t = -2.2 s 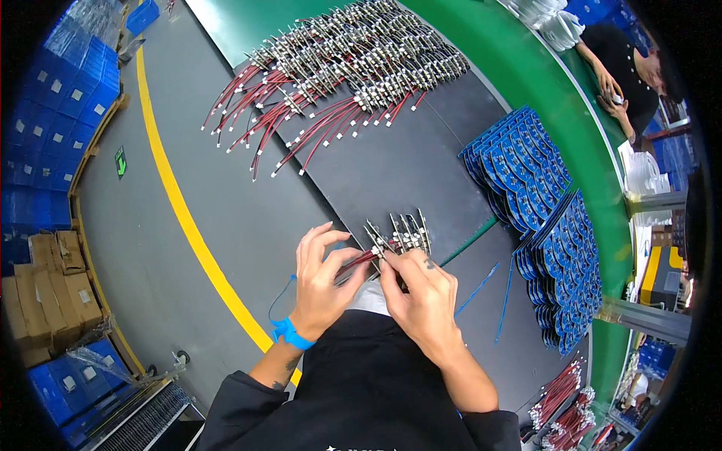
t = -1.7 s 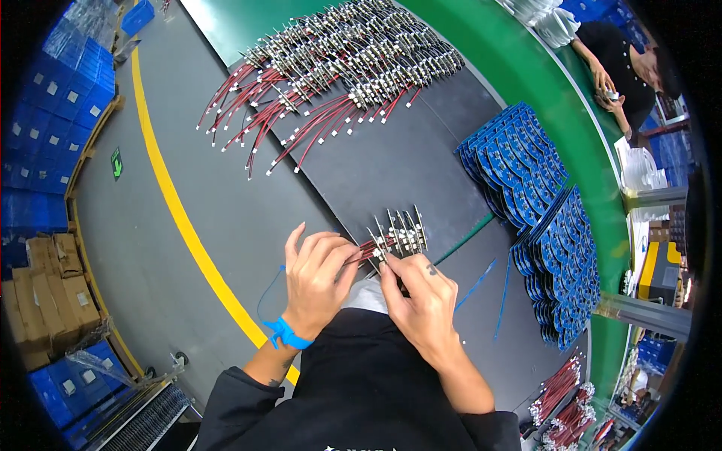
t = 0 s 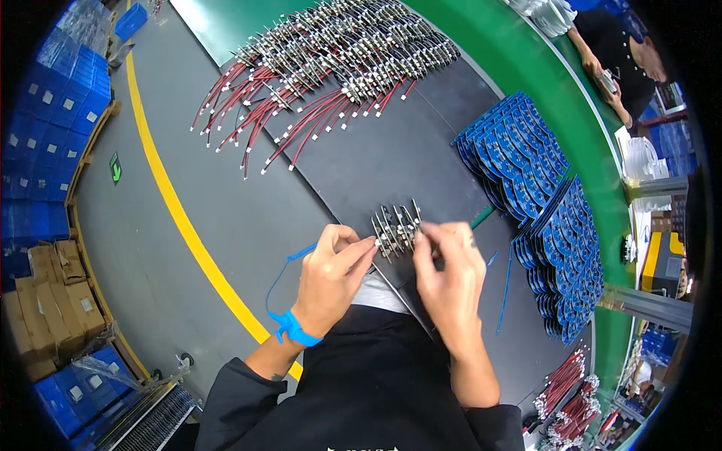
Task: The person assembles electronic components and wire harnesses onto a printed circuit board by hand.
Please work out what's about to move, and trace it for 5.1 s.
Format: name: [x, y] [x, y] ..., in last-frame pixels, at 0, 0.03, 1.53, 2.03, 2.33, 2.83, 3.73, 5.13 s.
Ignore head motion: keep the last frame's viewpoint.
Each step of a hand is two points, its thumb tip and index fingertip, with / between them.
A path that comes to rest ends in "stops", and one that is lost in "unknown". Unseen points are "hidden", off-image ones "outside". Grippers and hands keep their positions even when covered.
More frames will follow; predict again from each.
bunch of small circuit boards with red wires: [396, 231] [396, 231] [368, 254] [374, 250] [378, 244] [362, 218] [344, 100] hidden
thin blue edge strip: [491, 262] [491, 262] [491, 262] [491, 262] [491, 262] [491, 262] [491, 262] [479, 270]
left hand: [369, 251]/[371, 240] [369, 251]/[371, 241] [353, 261]/[350, 254] [353, 261]/[351, 252] [352, 261]/[351, 250] [337, 233]/[335, 226] [328, 140]/[321, 95] [447, 276]/[463, 255]
right hand: [415, 242]/[422, 235] [421, 238]/[427, 227] [389, 250]/[357, 217] [395, 265]/[365, 213] [405, 254]/[399, 209] [397, 216]/[396, 200] [371, 139]/[372, 130] [461, 294]/[495, 287]

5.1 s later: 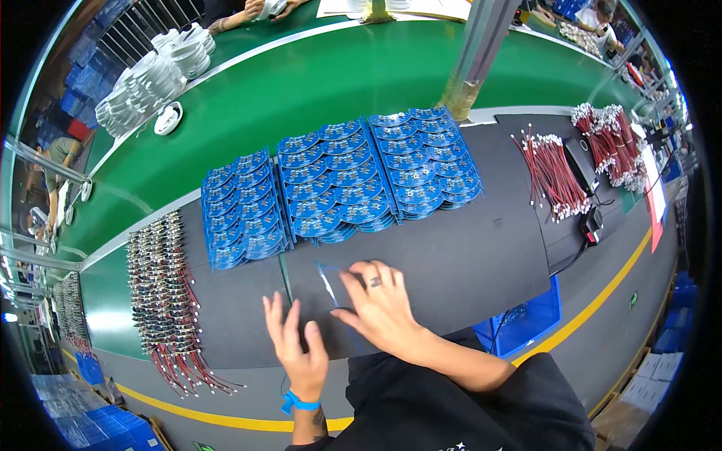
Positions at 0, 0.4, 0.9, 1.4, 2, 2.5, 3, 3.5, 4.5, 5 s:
blue circuit board panel: [241, 210] [241, 210] [241, 210] [241, 210] [241, 210] [241, 210] [241, 210] [241, 210] [252, 204] [256, 196]
thin blue edge strip: [328, 286] [392, 280] [505, 219] hidden hidden hidden hidden hidden hidden hidden
left hand: [310, 326]/[299, 305] [307, 329]/[299, 313] [341, 322]/[337, 302] [369, 304]/[368, 282] [378, 301]/[376, 279] [224, 293]/[203, 280] [207, 264]/[193, 260] [334, 255]/[324, 224] [215, 223]/[202, 216] [225, 218]/[197, 212]
right hand: [345, 308]/[354, 273] [423, 281]/[419, 273] [507, 244]/[508, 239] [577, 209]/[570, 200] [566, 209]/[566, 199] [458, 166]/[458, 151] [459, 167]/[461, 151] [447, 212]/[475, 158] [470, 210]/[489, 172] [474, 208]/[480, 181]

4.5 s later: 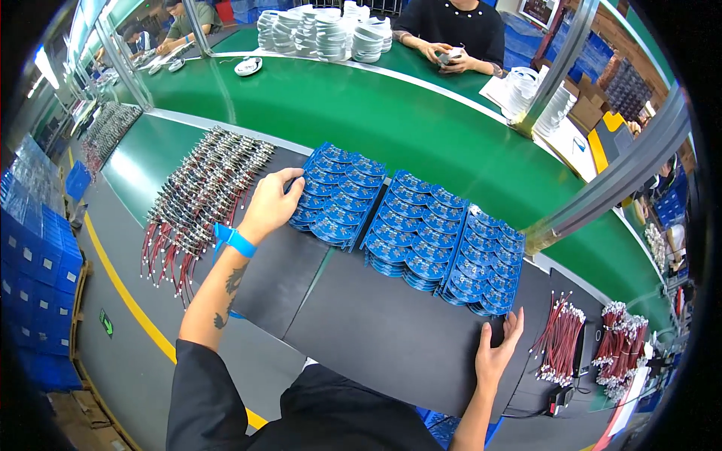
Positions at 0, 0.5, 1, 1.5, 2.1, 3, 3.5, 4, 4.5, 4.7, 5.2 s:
blue circuit board panel: [337, 194] [345, 193] [332, 176] [274, 325] [316, 365] [354, 328] [368, 367] [364, 351] [378, 363] [396, 364] [362, 351]
left hand: [305, 184]/[297, 169] [316, 187]/[299, 164] [295, 158]/[303, 151] [283, 272]/[300, 280] [329, 285]/[353, 307] [357, 384]/[356, 335] [363, 376]/[368, 359] [363, 366]/[365, 353] [365, 376]/[374, 347] [371, 368]/[383, 344] [349, 373]/[356, 346]
right hand: [489, 326]/[523, 309] [491, 327]/[511, 310] [492, 326]/[504, 312] [423, 368]/[423, 348] [370, 369]/[370, 359] [401, 378]/[406, 379] [386, 367]/[388, 368] [388, 363]/[394, 355] [374, 363]/[371, 365] [381, 366]/[377, 369] [400, 361]/[402, 358]

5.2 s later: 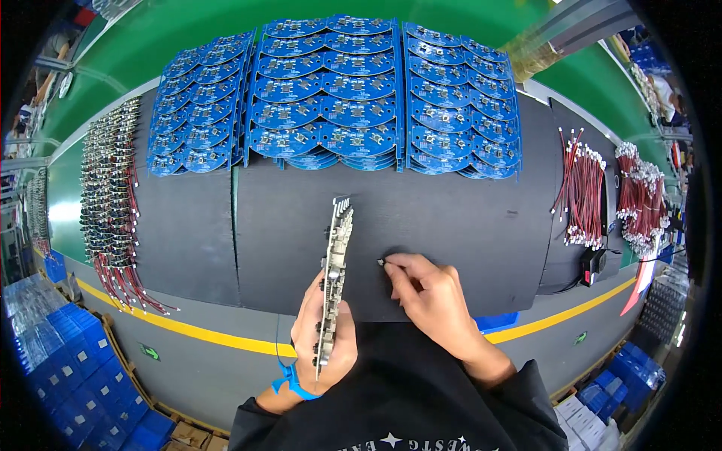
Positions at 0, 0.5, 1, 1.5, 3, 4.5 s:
blue circuit board panel: [335, 282] [327, 279] [320, 273] [331, 277] [336, 269] [296, 266]
left hand: [334, 310]/[325, 278] [332, 313]/[321, 279] [331, 307]/[315, 277] [336, 318]/[322, 282] [344, 321]/[303, 280] [324, 308]/[277, 267]
right hand: [389, 275]/[392, 267] [341, 300]/[342, 293] [370, 292]/[373, 292] [343, 311]/[341, 304] [386, 278]/[386, 266] [376, 258]/[377, 238]

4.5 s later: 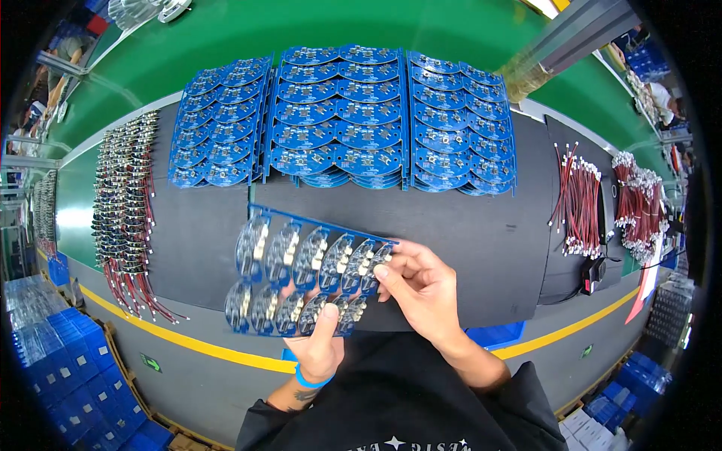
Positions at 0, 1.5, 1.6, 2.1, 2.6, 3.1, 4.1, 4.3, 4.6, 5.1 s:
blue circuit board panel: [307, 276] [365, 329] [369, 328] [339, 316] [283, 300] [355, 317] [286, 290] [338, 307] [359, 312] [363, 314]
left hand: [333, 317]/[288, 278] [353, 323]/[337, 313] [362, 331]/[351, 319] [342, 316]/[323, 311] [305, 303]/[287, 292] [347, 314]/[336, 307] [306, 299]/[288, 286] [332, 307]/[319, 298] [355, 317]/[339, 294] [346, 321]/[330, 296]
right hand: [383, 269]/[383, 251] [375, 277]/[369, 275] [381, 276]/[374, 276] [365, 284]/[365, 273] [378, 274]/[379, 270] [372, 285]/[363, 283] [376, 278]/[373, 276] [379, 274]/[378, 267] [397, 288]/[384, 286] [405, 293]/[387, 296]

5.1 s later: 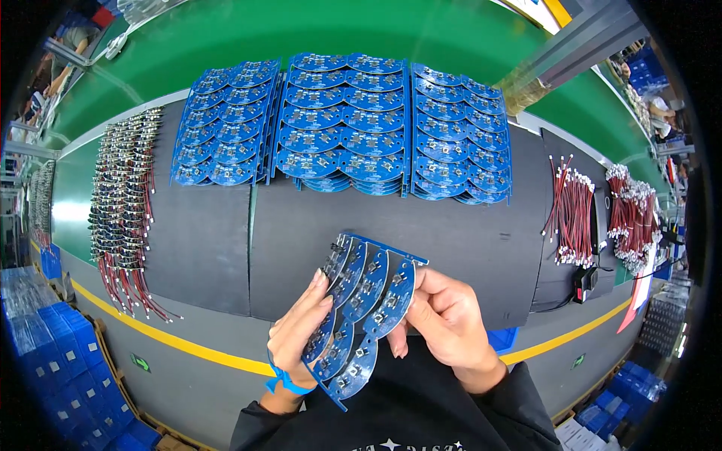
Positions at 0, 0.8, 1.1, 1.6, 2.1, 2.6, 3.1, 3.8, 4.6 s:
blue circuit board panel: [361, 316] [372, 315] [283, 300] [291, 266] [310, 297] [333, 312] [334, 317] [360, 321] [347, 305]
left hand: [344, 322]/[328, 298] [366, 332]/[356, 307] [288, 336]/[264, 315] [310, 321]/[273, 268] [344, 346]/[312, 299] [351, 346]/[352, 325] [355, 347]/[353, 320] [361, 351]/[349, 293] [350, 316]/[350, 307]
right hand: [403, 295]/[386, 298] [409, 300]/[395, 302] [406, 307]/[395, 305] [405, 271]/[418, 278] [392, 300]/[396, 308] [408, 305]/[407, 307] [390, 310]/[400, 294] [374, 298]/[380, 281] [363, 297]/[368, 276]

